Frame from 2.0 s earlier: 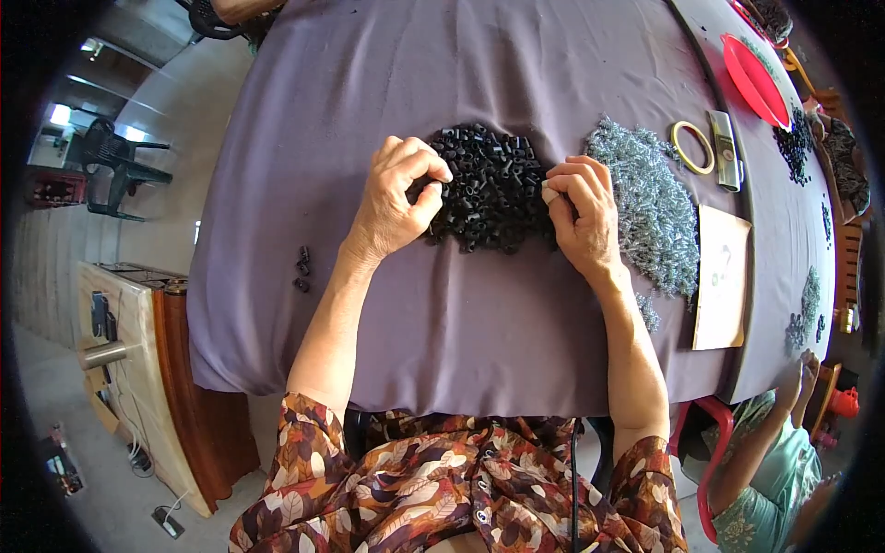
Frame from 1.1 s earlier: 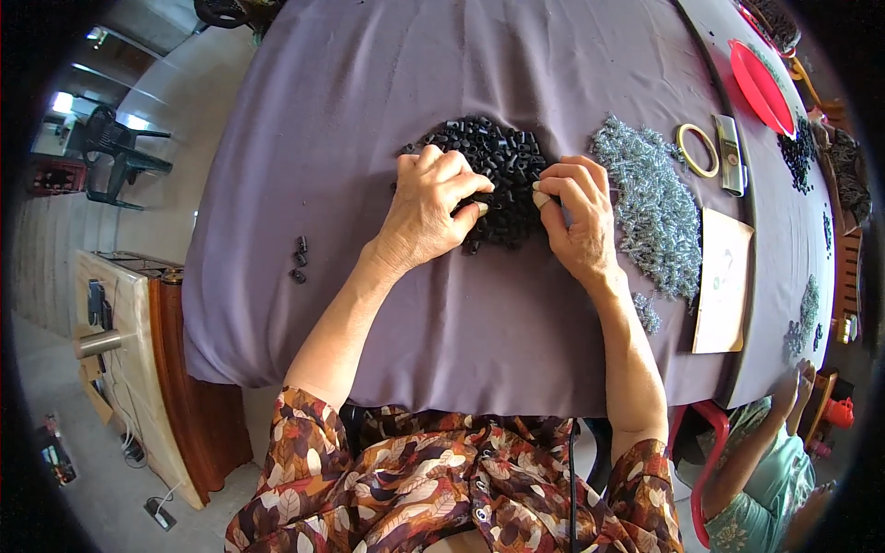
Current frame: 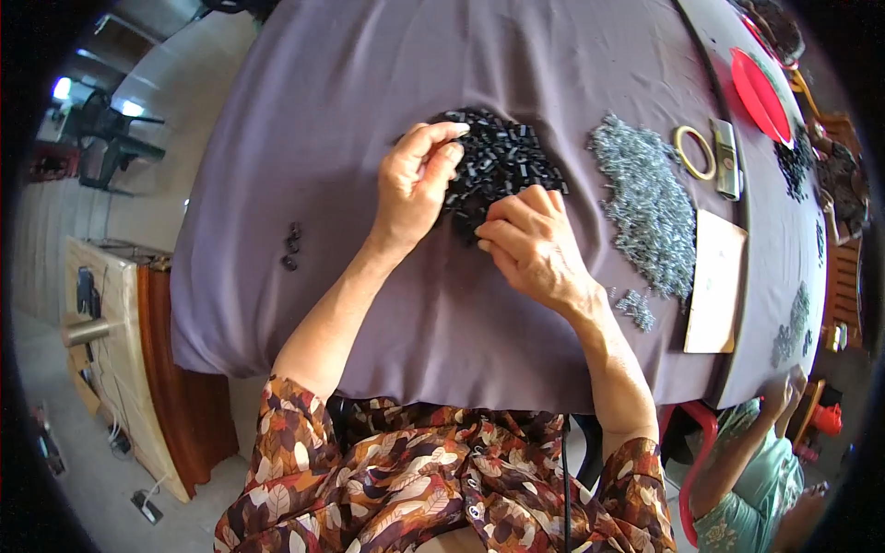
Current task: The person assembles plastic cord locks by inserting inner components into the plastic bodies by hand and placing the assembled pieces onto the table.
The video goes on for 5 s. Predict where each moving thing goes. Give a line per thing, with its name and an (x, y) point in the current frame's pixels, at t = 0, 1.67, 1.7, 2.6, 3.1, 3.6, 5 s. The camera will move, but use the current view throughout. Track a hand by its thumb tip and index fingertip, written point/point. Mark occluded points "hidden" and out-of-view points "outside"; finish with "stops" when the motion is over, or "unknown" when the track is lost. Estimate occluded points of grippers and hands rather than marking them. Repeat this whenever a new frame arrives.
black plastic cord lock body: (458, 138) (501, 174) (500, 174) (518, 199) (462, 147) (454, 143) (457, 140)
left hand: (456, 147)/(464, 127) (492, 177)/(502, 162) (491, 176)/(501, 161) (508, 191)/(511, 194) (447, 141)/(463, 135) (442, 140)/(458, 130) (442, 136)/(458, 129)
right hand: (490, 247)/(492, 238) (536, 197)/(530, 187) (535, 196)/(531, 188) (518, 211)/(533, 207) (489, 229)/(487, 213) (522, 210)/(518, 201) (480, 230)/(466, 220)

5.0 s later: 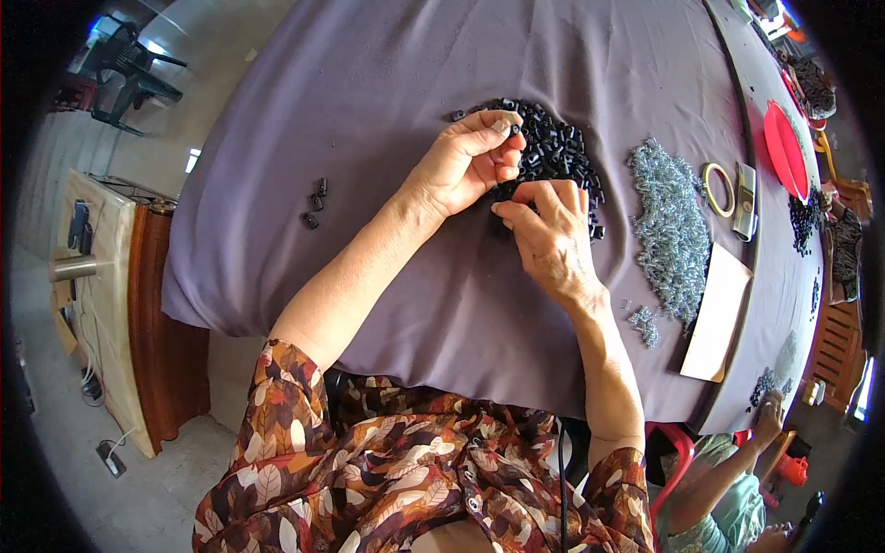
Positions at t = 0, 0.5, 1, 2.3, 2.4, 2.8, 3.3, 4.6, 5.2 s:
black plastic cord lock body: (514, 130) (513, 129) (521, 138) (564, 189) (563, 188) (564, 195) (564, 201) (561, 187) (562, 195)
left hand: (501, 122)/(517, 119) (502, 121)/(516, 119) (510, 129)/(524, 125) (550, 183)/(555, 181) (550, 183)/(554, 182) (555, 192)/(555, 188) (554, 196)/(550, 199) (550, 189)/(546, 180) (552, 195)/(551, 190)
right hand: (518, 223)/(506, 210) (539, 225)/(539, 218) (515, 228)/(506, 218) (571, 192)/(566, 196) (568, 193)/(564, 196) (571, 196)/(573, 206) (567, 202)/(570, 212) (542, 214)/(545, 199) (538, 220)/(547, 207)

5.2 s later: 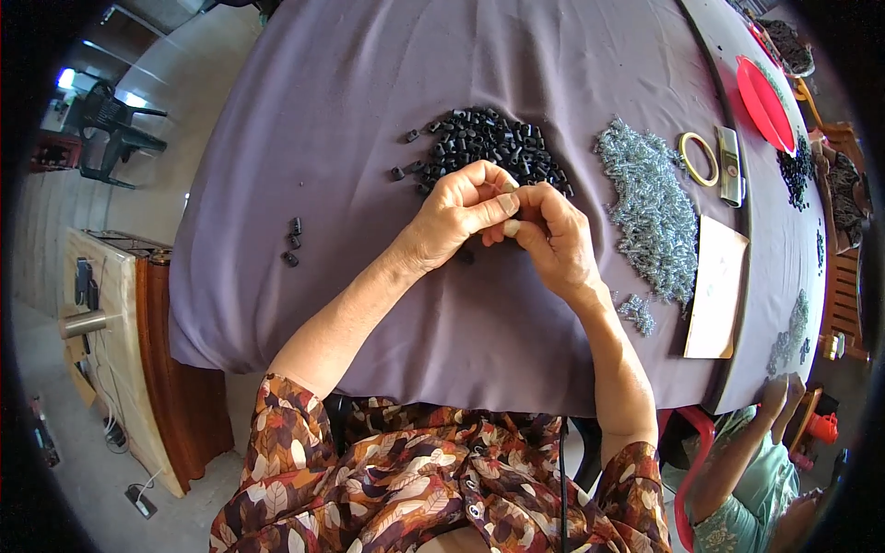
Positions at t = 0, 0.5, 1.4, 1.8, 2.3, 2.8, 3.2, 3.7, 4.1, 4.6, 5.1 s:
black plastic cord lock body: (516, 198) (509, 189) (426, 125) (394, 128) (360, 132) (332, 136) stops
black plastic cord lock body: hidden hidden hidden hidden hidden hidden hidden hidden hidden (490, 214) (502, 200)
small metal spring: hidden hidden hidden (569, 175) (573, 175) (563, 174) (539, 190) (530, 196) (520, 202) (524, 194) (524, 195)
left hand: (513, 198)/(512, 193) (505, 186)/(512, 184) (429, 124)/(437, 121) (350, 119)/(347, 120) (375, 116)/(367, 116) (453, 163)/(444, 164) (451, 259)/(465, 241) (463, 261)/(465, 246) (473, 257)/(470, 244) (487, 224)/(488, 212) (487, 200)/(489, 191)
right hand: (505, 225)/(511, 210) (565, 192)/(567, 183) (610, 185)/(611, 181) (581, 183)/(582, 176) (580, 183)/(583, 178) (567, 178)/(573, 173) (541, 194)/(552, 189) (532, 200)/(544, 197) (522, 208)/(525, 203) (529, 200)/(524, 190) (531, 199)/(527, 182)

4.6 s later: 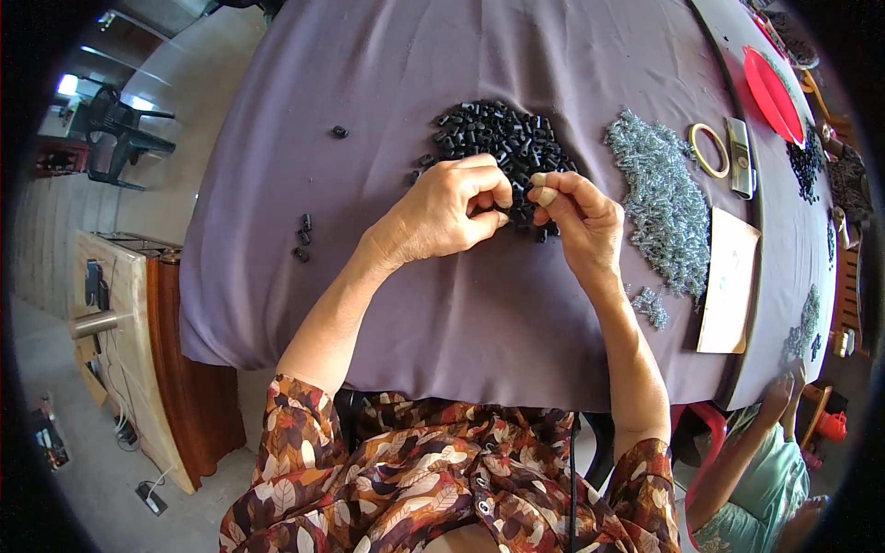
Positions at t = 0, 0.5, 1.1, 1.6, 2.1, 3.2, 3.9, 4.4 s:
black plastic cord lock body: (499, 207) (511, 193) (512, 197) (525, 208) (501, 165) (523, 191) (524, 197) (527, 205)
left hand: (497, 217)/(497, 205) (496, 193)/(498, 184) (506, 201)/(508, 190) (513, 211)/(514, 203) (496, 172)/(496, 163) (518, 188)/(521, 181) (518, 193)/(521, 191) (522, 201)/(519, 202)
right hand: (539, 193)/(534, 183) (540, 192)/(536, 174) (531, 207)/(530, 191) (521, 209)/(533, 207) (493, 247)/(483, 231) (534, 195)/(537, 197) (534, 196)/(536, 204) (533, 205)/(539, 212)

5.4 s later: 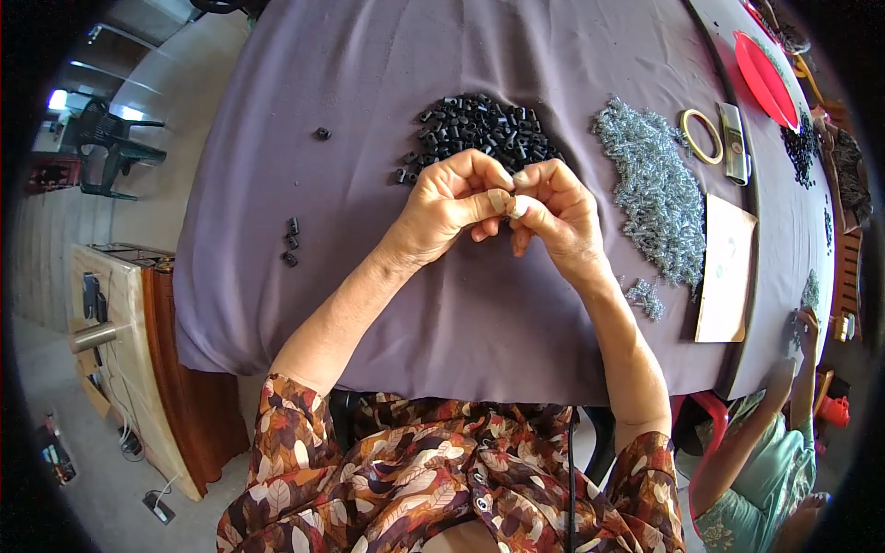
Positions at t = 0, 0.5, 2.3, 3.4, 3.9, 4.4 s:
black plastic cord lock body: (512, 194) (504, 182) hidden (281, 142) stops
left hand: (508, 192)/(502, 184) (503, 180)/(498, 174) (306, 135)/(299, 133) (487, 179)/(482, 177) stops
right hand: (513, 196)/(520, 189) (502, 208)/(501, 186) (629, 170)/(633, 166) (626, 167)/(623, 155) (592, 163)/(596, 158) (594, 166)/(592, 158)

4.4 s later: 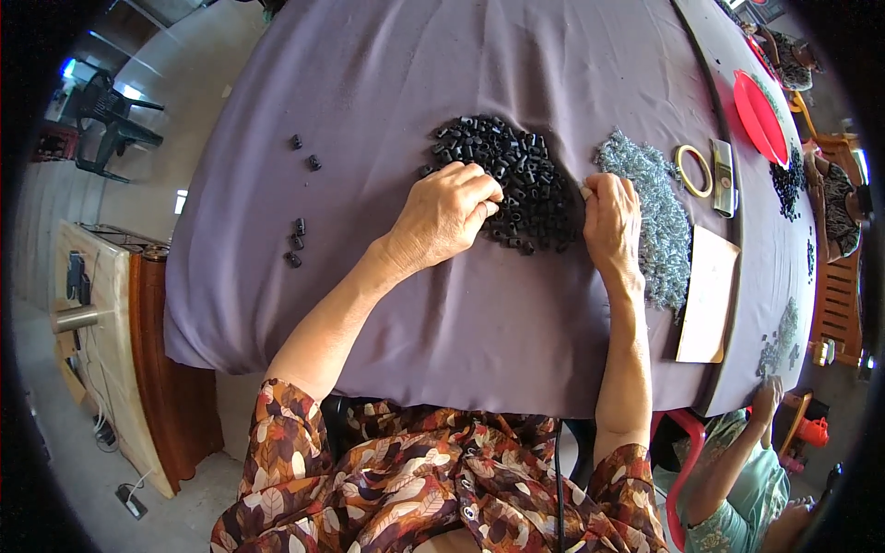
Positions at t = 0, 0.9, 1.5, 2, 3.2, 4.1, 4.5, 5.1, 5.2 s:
small metal spring: (582, 185) (554, 193) (525, 212) (523, 210) (570, 174) (568, 177) (543, 190) (538, 195) (537, 194)
left hand: (492, 204)/(488, 198) (510, 208)/(520, 193) (507, 211)/(511, 207) (506, 195)/(506, 197) (474, 161)/(480, 154) (487, 209)/(492, 191) (496, 215)/(498, 204) (488, 204)/(492, 200) (489, 202)/(494, 198)
right hand: (594, 193)/(592, 186) (557, 200)/(558, 181) (524, 220)/(527, 204) (535, 216)/(536, 211) (572, 180)/(578, 176) (568, 186)/(576, 181) (555, 201)/(557, 193) (546, 204)/(551, 198) (545, 204)/(550, 198)

